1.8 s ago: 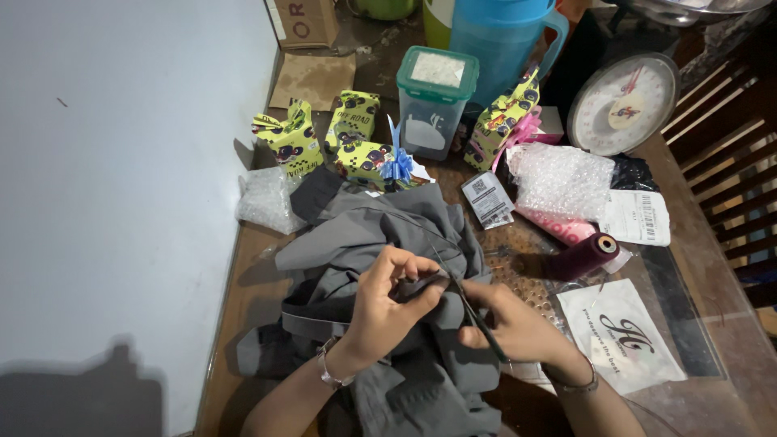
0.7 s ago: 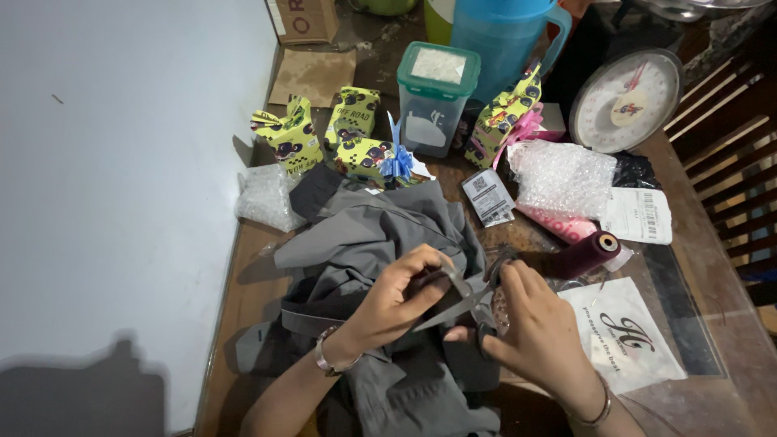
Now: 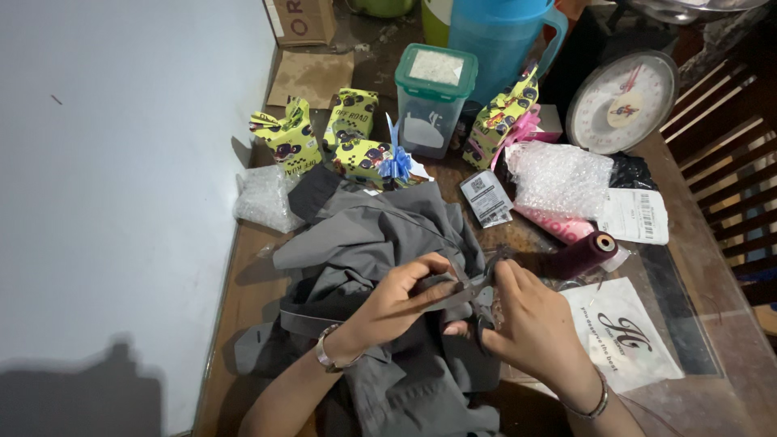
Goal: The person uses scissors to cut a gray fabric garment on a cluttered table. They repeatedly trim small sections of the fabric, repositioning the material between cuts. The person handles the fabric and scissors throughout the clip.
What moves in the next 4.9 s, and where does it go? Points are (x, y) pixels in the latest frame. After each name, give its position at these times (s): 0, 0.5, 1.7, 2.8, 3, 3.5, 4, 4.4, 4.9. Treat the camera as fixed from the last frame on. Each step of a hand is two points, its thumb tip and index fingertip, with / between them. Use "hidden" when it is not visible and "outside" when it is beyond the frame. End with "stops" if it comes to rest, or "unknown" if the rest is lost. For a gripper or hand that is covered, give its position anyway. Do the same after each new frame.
black-handled scissors: (471, 291) (466, 295) (469, 296) (470, 303) (470, 303) (474, 302) (553, 252) (556, 276) (581, 235)
left hand: (453, 286)/(456, 284) (447, 289)/(450, 278) (451, 289)/(449, 284) (454, 293)/(450, 280) (452, 294)/(449, 283) (448, 293)/(447, 285) (451, 281)/(453, 270) (463, 287)/(467, 269) (452, 271)/(463, 255)
right hand: (452, 330)/(501, 282) (447, 340)/(480, 284) (475, 340)/(453, 313) (472, 349)/(455, 323) (472, 347)/(454, 322) (492, 355)/(471, 305) (503, 289)/(507, 270) (478, 284)/(509, 270) (514, 247)/(540, 246)

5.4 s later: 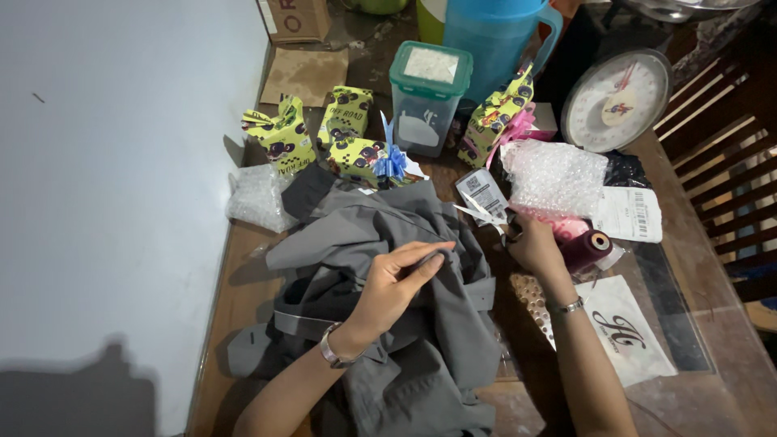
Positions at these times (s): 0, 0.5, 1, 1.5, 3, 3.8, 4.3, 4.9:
black-handled scissors: (498, 225) (511, 227) (530, 260) (550, 247) (468, 288) (464, 299) (465, 292) (466, 288)
left hand: (438, 262)/(450, 246) (437, 273)/(446, 251) (383, 257)/(388, 253) (365, 242)/(373, 217) (443, 284)/(436, 270) (447, 303)/(424, 291) (439, 286)/(424, 260) (431, 277)/(430, 249)
right hand: (497, 248)/(507, 214) (479, 241)/(483, 238) (475, 298)/(485, 271) (494, 286)/(505, 280) (456, 339)/(485, 281) (454, 347)/(486, 281) (454, 338)/(488, 279) (452, 333)/(489, 280)

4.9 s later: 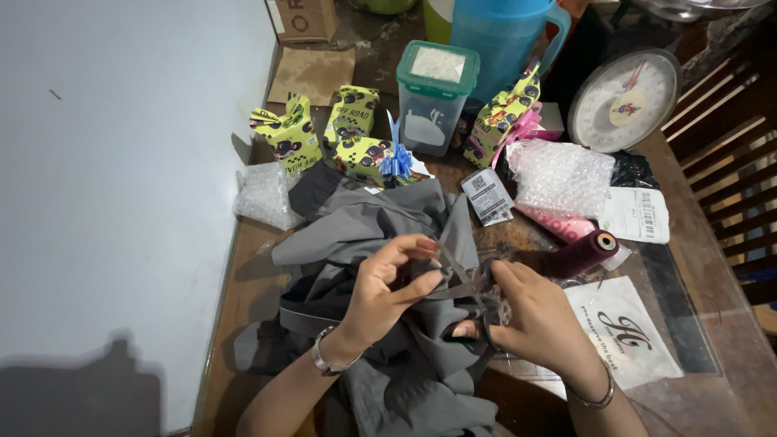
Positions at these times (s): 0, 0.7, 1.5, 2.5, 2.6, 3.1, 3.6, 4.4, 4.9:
black-handled scissors: (471, 289) (462, 290) (462, 298) (469, 301) (469, 301) (471, 312) (465, 308) (532, 301) (531, 263)
left hand: (436, 278)/(434, 249) (434, 294)/(413, 261) (441, 299)/(411, 268) (447, 292)/(412, 275) (446, 292)/(412, 275) (443, 294)/(422, 257) (443, 294)/(450, 290) (425, 255)/(437, 252) (453, 264)/(460, 259)
right hand: (457, 333)/(494, 281) (444, 330)/(489, 288) (452, 355)/(474, 301) (484, 345)/(463, 302) (481, 345)/(467, 299) (467, 343)/(473, 331) (459, 346)/(481, 335) (538, 345)/(497, 311) (472, 264)/(490, 265)

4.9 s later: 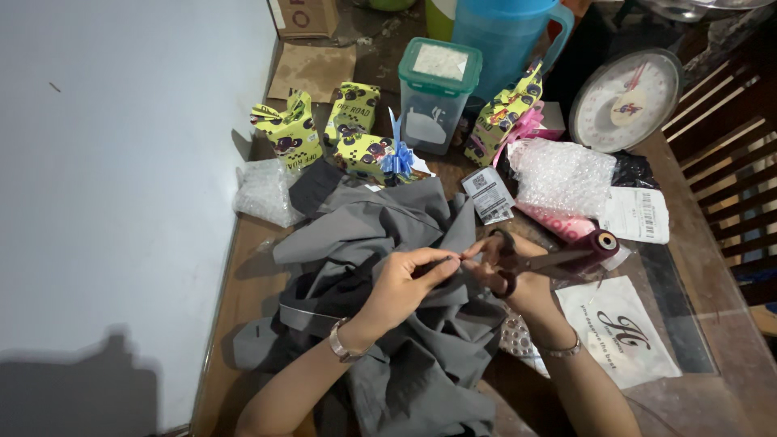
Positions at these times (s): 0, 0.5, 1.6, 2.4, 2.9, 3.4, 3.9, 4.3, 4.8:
black-handled scissors: (532, 263) (521, 222) (526, 253) (516, 229) (528, 279) (498, 243) (563, 248) (581, 265) (511, 267)
left hand: (454, 264)/(461, 259) (448, 254)/(453, 247) (457, 270)/(451, 262) (452, 288)/(452, 255) (430, 287)/(435, 248) (369, 228)/(370, 205) (459, 300)/(476, 267) (460, 313)/(465, 302) (455, 306)/(455, 295)
right hand: (473, 264)/(491, 265) (486, 247)/(486, 236) (478, 280)/(485, 266) (493, 232)/(494, 226) (466, 309)/(483, 285) (474, 270)/(474, 257) (511, 287)/(516, 279) (516, 283)/(533, 280) (463, 286)/(469, 278)

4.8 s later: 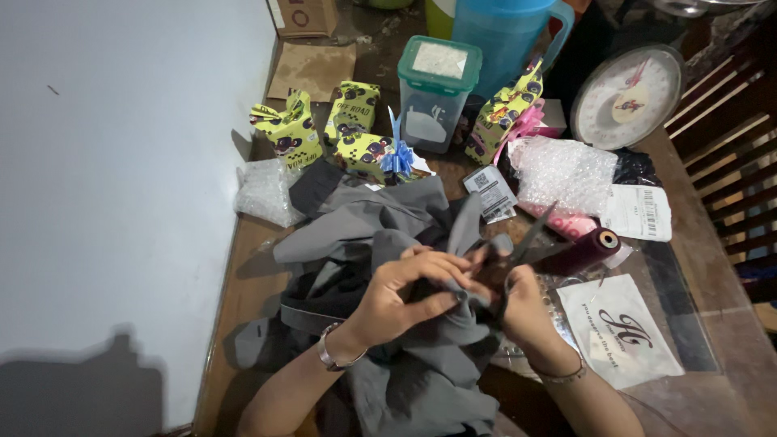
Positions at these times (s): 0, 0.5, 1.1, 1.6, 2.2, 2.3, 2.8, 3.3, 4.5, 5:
black-handled scissors: (511, 265) (539, 281) (548, 272) (461, 281) (460, 275) (464, 282) (461, 282) (462, 283) (468, 299) (463, 288)
left hand: (454, 303)/(454, 292) (454, 290)/(444, 280) (451, 272)/(449, 260) (432, 257)/(431, 248) (441, 273)/(441, 257) (447, 279)/(449, 267) (441, 277)/(441, 267) (443, 286)/(443, 271) (448, 296)/(452, 285) (439, 276)/(441, 269)
right hand: (463, 284)/(469, 276) (470, 285)/(503, 277) (479, 273)/(503, 267) (448, 322)/(478, 294) (450, 323)/(479, 290) (454, 331)/(465, 283) (453, 329)/(465, 290) (456, 335)/(466, 296) (471, 343)/(477, 331) (461, 320)/(469, 321)

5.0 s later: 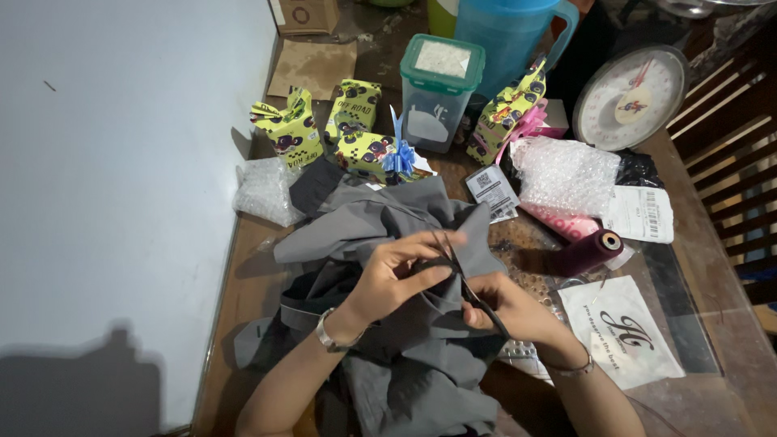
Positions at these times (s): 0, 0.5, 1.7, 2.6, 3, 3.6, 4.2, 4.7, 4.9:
black-handled scissors: (465, 286) (493, 297) (585, 233) (518, 224) (525, 272) (532, 227) (530, 203) (496, 217) (484, 234)
gray fabric garment: (392, 301) (392, 300) (395, 295) (403, 290) (393, 300) (398, 301) (395, 298) stops
left hand: (442, 274)/(444, 267) (435, 263)/(441, 256) (455, 267)/(446, 256) (429, 254)/(429, 247) (369, 241)/(382, 261) (309, 214)/(327, 216) (432, 265)/(442, 237) (425, 275)/(427, 265) (440, 267)/(441, 257)
right hand: (463, 318)/(471, 319) (496, 335)/(484, 307) (516, 243)/(542, 235) (494, 220)/(503, 215) (458, 297)/(478, 261) (490, 244)/(505, 223) (491, 248)/(485, 227) (465, 255)/(476, 251) (447, 259)/(453, 244)

